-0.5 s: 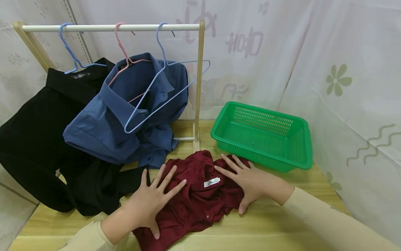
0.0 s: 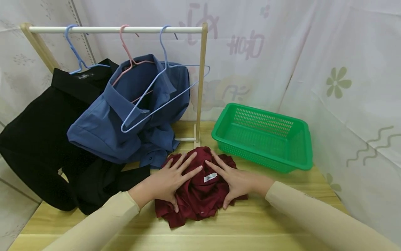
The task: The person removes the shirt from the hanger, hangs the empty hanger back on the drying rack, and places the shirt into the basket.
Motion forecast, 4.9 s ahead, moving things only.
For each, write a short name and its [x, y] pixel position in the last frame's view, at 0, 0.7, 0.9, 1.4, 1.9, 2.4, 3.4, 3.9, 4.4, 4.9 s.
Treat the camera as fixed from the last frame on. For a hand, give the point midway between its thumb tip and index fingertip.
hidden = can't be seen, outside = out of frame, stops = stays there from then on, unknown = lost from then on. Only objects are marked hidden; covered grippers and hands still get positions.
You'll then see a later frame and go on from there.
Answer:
maroon shirt: [198, 187] [198, 187] [199, 187] [198, 185] [200, 173] [208, 154] [238, 122] [258, 122] [265, 126] [261, 138]
left hand: [197, 191] [202, 187] [202, 187] [193, 180] [196, 166] [202, 149] [231, 117] [243, 120] [258, 119] [261, 131]
right hand: [221, 185] [210, 182] [210, 182] [216, 179] [220, 167] [231, 150] [261, 120] [282, 119] [285, 131] [271, 137]

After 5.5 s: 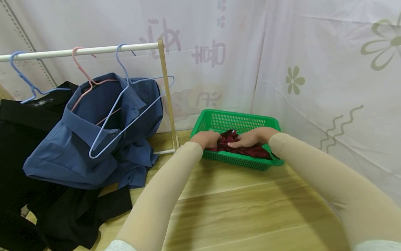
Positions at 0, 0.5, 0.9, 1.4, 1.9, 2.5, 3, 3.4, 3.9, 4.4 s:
left hand: [226, 146] [229, 136] [221, 124] [202, 120] [142, 114] [74, 115] [69, 124] [64, 125] [71, 125] [71, 123]
right hand: [238, 143] [240, 138] [233, 124] [213, 117] [199, 110] [187, 100] [177, 100] [175, 100] stops

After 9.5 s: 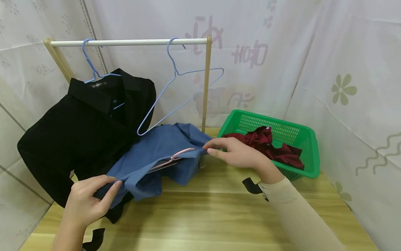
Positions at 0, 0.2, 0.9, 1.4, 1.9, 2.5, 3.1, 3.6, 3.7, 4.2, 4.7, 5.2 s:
blue collared shirt: [160, 160] [169, 165] [209, 172] [223, 184] [211, 189] [209, 189] [206, 190] [206, 188] [206, 188] [205, 187] [203, 186] [202, 185]
pink hanger: [170, 161] [180, 165] [223, 154] [230, 155] [209, 160] [209, 159] [206, 161] [206, 159] [206, 158] stops
left hand: [125, 186] [133, 184] [176, 166] [180, 161] [168, 166] [169, 166] [165, 167] [166, 165] [166, 165] [169, 165] stops
right hand: [214, 149] [226, 161] [274, 155] [284, 162] [273, 171] [269, 166] [264, 168] [260, 166] [258, 165] [254, 163] [249, 160] [245, 158]

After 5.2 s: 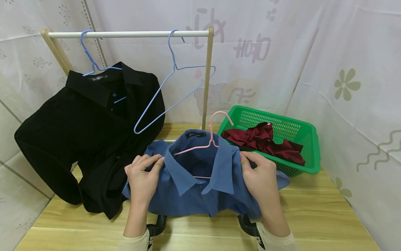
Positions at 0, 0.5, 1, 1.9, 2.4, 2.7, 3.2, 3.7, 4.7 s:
blue collared shirt: [203, 181] [203, 181] [203, 182] [203, 184] [206, 184] [208, 184] [210, 183] [210, 183] [213, 183]
pink hanger: [210, 153] [210, 155] [208, 157] [220, 158] [225, 159] [231, 162] [241, 162] [247, 163] [243, 161]
left hand: [169, 158] [171, 158] [170, 162] [156, 164] [160, 165] [164, 166] [160, 164] [152, 162] [180, 168]
right hand: [247, 154] [245, 153] [244, 153] [253, 154] [250, 154] [249, 155] [260, 157] [264, 161] [264, 158]

